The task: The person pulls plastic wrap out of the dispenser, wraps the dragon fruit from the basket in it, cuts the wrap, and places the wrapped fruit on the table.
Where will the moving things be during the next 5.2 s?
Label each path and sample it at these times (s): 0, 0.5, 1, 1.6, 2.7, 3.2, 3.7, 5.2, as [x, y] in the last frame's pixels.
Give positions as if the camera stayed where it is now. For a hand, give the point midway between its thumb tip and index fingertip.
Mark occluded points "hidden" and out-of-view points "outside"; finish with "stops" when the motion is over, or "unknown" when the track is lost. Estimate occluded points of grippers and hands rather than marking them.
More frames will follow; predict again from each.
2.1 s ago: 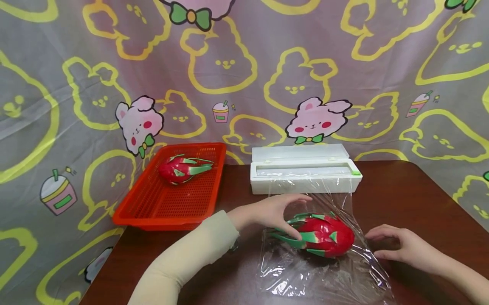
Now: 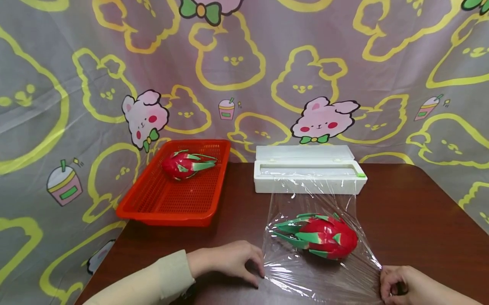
clear plastic wrap sheet: [319, 247] [320, 242] [320, 239] [317, 228] stops
left hand: [261, 283] [263, 277] [263, 265] [285, 217] [305, 213] [307, 213] [304, 205] [309, 224]

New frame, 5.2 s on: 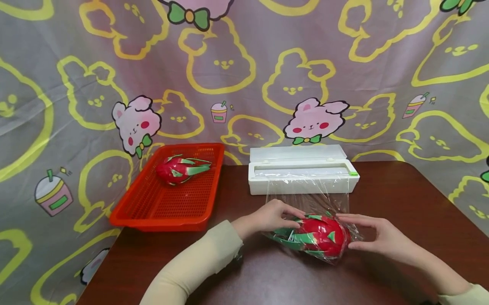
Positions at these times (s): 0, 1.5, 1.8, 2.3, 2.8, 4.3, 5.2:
red and green dragon fruit: [316, 236] [315, 226] [315, 225] [313, 223] [314, 222] [312, 216] [312, 216]
clear plastic wrap sheet: [313, 225] [311, 217] [311, 217] [309, 215] [311, 215] [311, 211] [311, 211]
left hand: [303, 224] [300, 216] [296, 210] [288, 194] [299, 216] [295, 216] [309, 212]
right hand: [342, 232] [331, 224] [332, 223] [331, 221] [332, 220] [323, 200] [322, 196]

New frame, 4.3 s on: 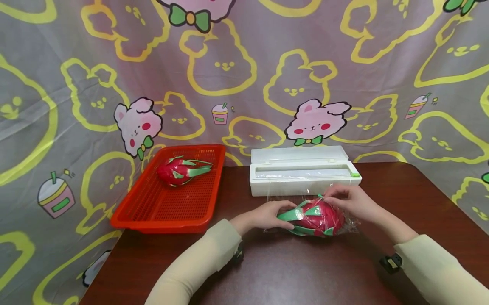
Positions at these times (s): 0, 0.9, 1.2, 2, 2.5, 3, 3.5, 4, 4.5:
red and green dragon fruit: [313, 218] [314, 218] [314, 217] [313, 212] [312, 211] [311, 209] [310, 206] stops
clear plastic wrap sheet: [313, 213] [313, 213] [313, 212] [312, 209] [311, 208] [310, 207] [310, 204] stops
left hand: [296, 218] [310, 214] [312, 217] [308, 208] [307, 206] stops
right hand: [324, 202] [323, 198] [324, 198] [334, 209] [325, 211] [322, 208] [320, 204] [320, 197] [326, 195]

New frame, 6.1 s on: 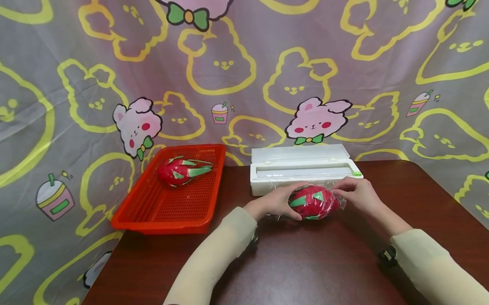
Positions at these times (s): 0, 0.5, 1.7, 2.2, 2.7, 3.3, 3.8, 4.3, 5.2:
left hand: [307, 202] [308, 201] [275, 210] [269, 207] [276, 201] [281, 207] [281, 204] [286, 188] [314, 165]
right hand: [332, 192] [328, 196] [320, 193] [321, 193] [320, 193] [320, 194] [321, 193] [332, 185] [357, 172]

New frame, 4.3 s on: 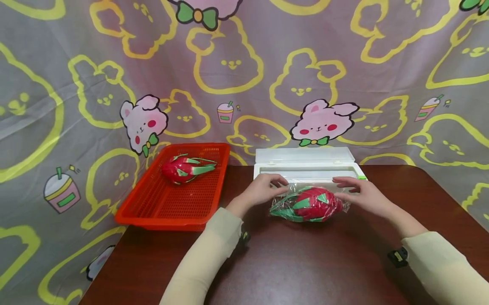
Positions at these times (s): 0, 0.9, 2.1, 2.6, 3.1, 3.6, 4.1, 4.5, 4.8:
left hand: [289, 189] [318, 167] [347, 173] [355, 176] [358, 179] [358, 179] [357, 179] [353, 179] [351, 179]
right hand: [336, 188] [362, 176] [357, 177] stops

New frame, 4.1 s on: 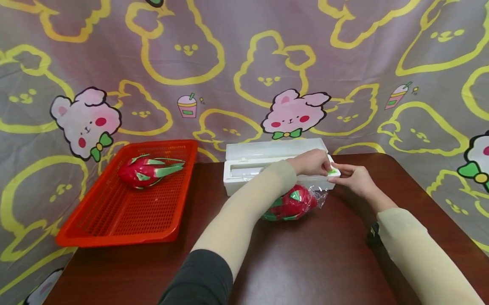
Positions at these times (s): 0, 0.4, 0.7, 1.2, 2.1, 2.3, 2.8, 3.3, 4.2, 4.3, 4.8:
small green cutter slider: [333, 171] [330, 171] [327, 171] [311, 174] [283, 174] [281, 174] [276, 175] [261, 176] stops
left hand: [330, 174] [326, 174] [324, 174] [311, 175] [281, 177] [278, 177] [272, 177] [260, 178] stops

